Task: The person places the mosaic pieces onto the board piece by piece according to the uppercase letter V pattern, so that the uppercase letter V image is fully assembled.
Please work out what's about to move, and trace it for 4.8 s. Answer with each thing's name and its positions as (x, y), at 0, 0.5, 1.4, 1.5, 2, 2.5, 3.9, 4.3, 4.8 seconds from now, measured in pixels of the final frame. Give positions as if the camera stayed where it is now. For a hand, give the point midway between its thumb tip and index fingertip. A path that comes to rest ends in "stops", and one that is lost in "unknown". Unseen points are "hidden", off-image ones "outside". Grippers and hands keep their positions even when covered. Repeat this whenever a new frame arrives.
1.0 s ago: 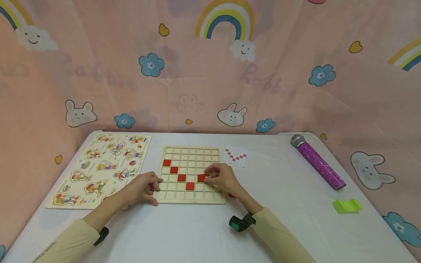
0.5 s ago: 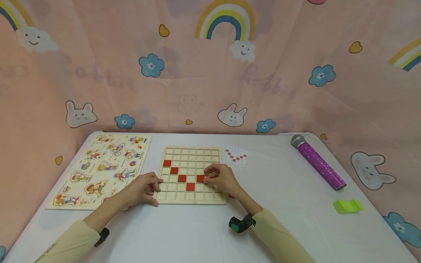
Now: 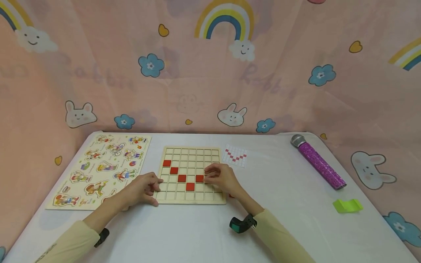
red square mosaic tile: hidden (232, 184) (232, 184) (232, 183) (237, 177) (237, 174) (224, 170) (219, 170) (214, 170)
right hand: (211, 175) (229, 173) (240, 182) (240, 182) (246, 175) (246, 172) (233, 169) (228, 168) (222, 168)

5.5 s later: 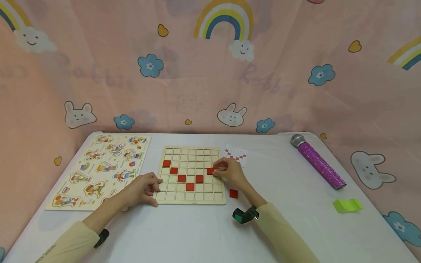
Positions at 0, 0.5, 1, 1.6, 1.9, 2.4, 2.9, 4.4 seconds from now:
red square mosaic tile: (234, 194) (234, 194) (234, 194) (234, 194) (234, 194) (233, 194) (234, 192) (228, 172)
right hand: (219, 169) (218, 168) (218, 168) (235, 174) (238, 181) (240, 194) (242, 190) (238, 170)

